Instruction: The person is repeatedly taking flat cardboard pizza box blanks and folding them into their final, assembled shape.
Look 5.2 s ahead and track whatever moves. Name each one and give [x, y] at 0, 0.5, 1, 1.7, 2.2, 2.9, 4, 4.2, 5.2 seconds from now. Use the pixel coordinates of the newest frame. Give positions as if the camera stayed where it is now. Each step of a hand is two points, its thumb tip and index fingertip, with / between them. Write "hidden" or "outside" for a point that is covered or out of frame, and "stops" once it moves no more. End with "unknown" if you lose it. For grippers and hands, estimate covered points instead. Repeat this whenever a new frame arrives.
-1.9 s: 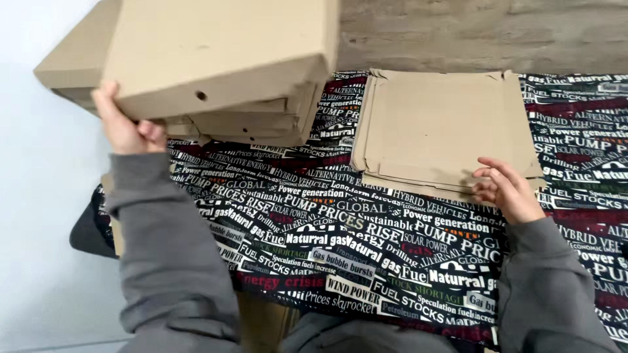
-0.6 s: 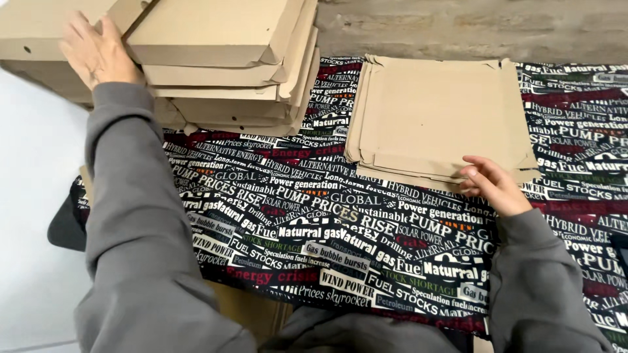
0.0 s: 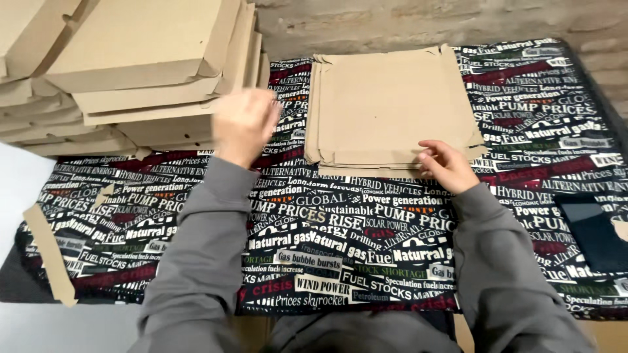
cardboard pizza box lid blank: [394, 106] [394, 106] [396, 109] [396, 108] [397, 104] [379, 111] [354, 131] [354, 129] [348, 127]
left hand: [279, 103]/[275, 93] [327, 144]/[328, 146] [336, 161]/[339, 155] [332, 168]/[334, 162] [330, 156]/[334, 151] [295, 149]/[295, 148] [368, 202]/[357, 180] [385, 211]/[378, 200] [381, 200]/[370, 202]
right hand: [421, 157]/[419, 144] [421, 160]/[420, 146] [416, 158]/[414, 154] [414, 151]/[417, 150] [422, 146]/[425, 144] [415, 165]/[428, 143] [392, 188]/[393, 187] [391, 188]/[390, 186] [382, 177]/[379, 176]

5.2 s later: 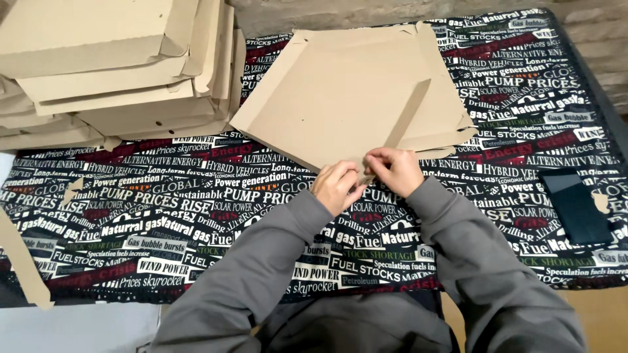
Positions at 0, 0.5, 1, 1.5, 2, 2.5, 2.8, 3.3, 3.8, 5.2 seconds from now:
cardboard pizza box lid blank: [329, 108] [334, 113] [336, 113] [332, 100] [309, 47] [85, 17] [92, 17] stops
cardboard pizza box base blank: hidden hidden hidden hidden hidden [373, 92] [373, 92] [376, 93] [377, 100] [308, 111]
left hand: [365, 184]/[354, 186] [306, 145]/[279, 124] [267, 129]/[260, 121] [245, 120]/[249, 110] [129, 76]/[163, 77] outside outside [305, 159]/[311, 150] [318, 159]/[320, 157] [353, 184]/[350, 178]
right hand: [365, 160]/[363, 159] [392, 137]/[392, 134] [396, 136]/[410, 124] [404, 131]/[411, 120] [426, 119]/[424, 118] [411, 127]/[407, 127] [372, 166]/[373, 139] [378, 156]/[376, 149] [379, 149]/[378, 148] [366, 169]/[363, 162]

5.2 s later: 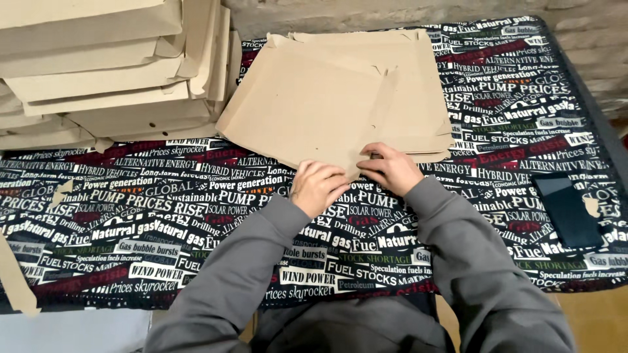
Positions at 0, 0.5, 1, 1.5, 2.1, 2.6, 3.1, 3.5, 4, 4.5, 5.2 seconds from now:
cardboard pizza box base blank: [306, 113] [310, 113] [316, 109] [320, 129] [327, 209] [324, 208] [327, 209] [325, 214] [330, 218] [348, 159] [349, 180]
left hand: [350, 186]/[347, 180] [348, 182]/[337, 183] [352, 188]/[339, 181] [341, 202]/[339, 193] [358, 291]/[367, 298] [356, 284]/[365, 292] [367, 288]/[356, 284] [282, 303]/[253, 251] [268, 290]/[265, 272] [293, 236]/[282, 230] [256, 125]/[255, 121]
right hand: [363, 171]/[360, 164] [366, 167]/[359, 159] [357, 172]/[352, 168] [394, 137]/[403, 120] [401, 140]/[399, 138] [403, 132]/[397, 136] [405, 132]/[389, 129] [400, 132]/[392, 140] [400, 134]/[388, 140] [436, 115]/[418, 110] [410, 142]/[407, 121]

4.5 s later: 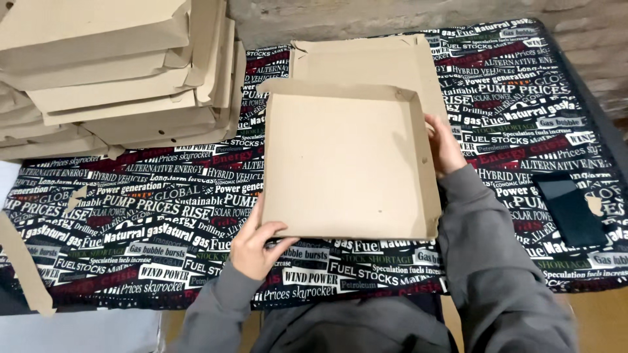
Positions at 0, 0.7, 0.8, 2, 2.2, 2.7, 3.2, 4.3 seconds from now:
cardboard pizza box base blank: [347, 162] [350, 183] [350, 181] [349, 179] [348, 178] [348, 180] [351, 176] [346, 83]
left hand: [295, 238]/[284, 232] [259, 131]/[258, 127] [261, 130]/[260, 128] [264, 125]/[256, 118] [263, 124]/[257, 117] [263, 130]/[263, 126] [269, 133]/[259, 128] unknown
right hand: [434, 117]/[416, 113] [410, 144]/[406, 124] [407, 144]/[404, 123] [405, 145]/[403, 124] [405, 145]/[402, 124] [405, 145]/[403, 124] [412, 138]/[410, 121] [469, 113]/[481, 94]

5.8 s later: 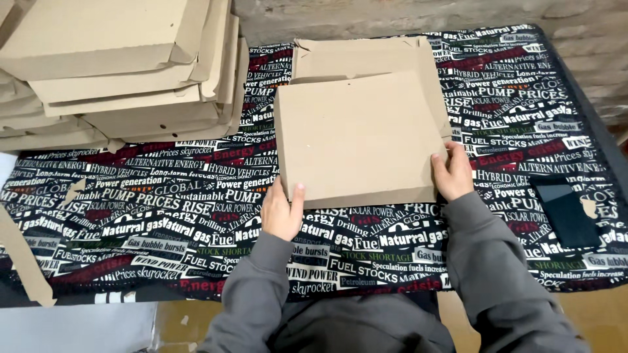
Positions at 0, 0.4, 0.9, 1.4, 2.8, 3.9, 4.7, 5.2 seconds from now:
cardboard pizza box lid blank: [358, 140] [357, 144] [361, 138] [366, 118] [355, 137] [344, 140] [312, 102] [100, 25]
cardboard pizza box base blank: [351, 80] [351, 80] [351, 80] hidden [353, 72] [348, 148] [312, 111] [108, 66]
left hand: [301, 184]/[279, 178] [300, 190]/[276, 182] [292, 191]/[278, 182] [294, 192]/[272, 174] [308, 183]/[285, 165] [294, 222]/[263, 180] [208, 181]/[187, 146] outside
right hand: [435, 154]/[446, 144] [436, 156]/[440, 149] [445, 152]/[441, 152] [460, 136]/[454, 134] [428, 151]/[435, 141] [421, 162]/[426, 137] [436, 160]/[408, 151] [400, 181]/[388, 166]

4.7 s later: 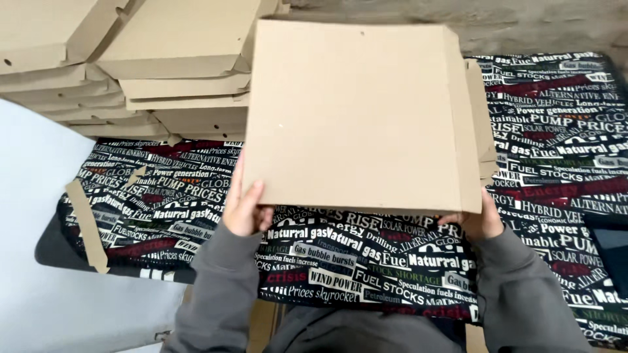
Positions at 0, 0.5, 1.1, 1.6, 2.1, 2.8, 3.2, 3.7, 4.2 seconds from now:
cardboard pizza box lid blank: [358, 116] [183, 37] [178, 32] [176, 31] [168, 30] [168, 22] [176, 31] stops
cardboard pizza box base blank: [358, 124] [184, 72] [165, 68] [166, 63] [154, 62] [156, 55] [173, 64] stops
flat cardboard pizza box blank: [479, 118] [479, 118] [479, 118] [479, 118] [479, 118] [479, 118] [479, 118] [479, 118] [417, 108]
left hand: [256, 179]/[242, 146] [80, 64]/[92, 72] [261, 71]/[252, 34] [240, 47]/[250, 31] [244, 69]/[246, 48] [283, 35]/[246, 33] [338, 161]/[339, 145] [339, 153]/[339, 149] [347, 146]/[350, 145]
right hand: [479, 184]/[450, 173] [438, 202]/[426, 185] [435, 206]/[425, 187] [434, 209]/[425, 188] [432, 212]/[424, 190] [430, 213]/[423, 192] [428, 213]/[424, 193] [433, 208]/[427, 191] [438, 195]/[458, 164]

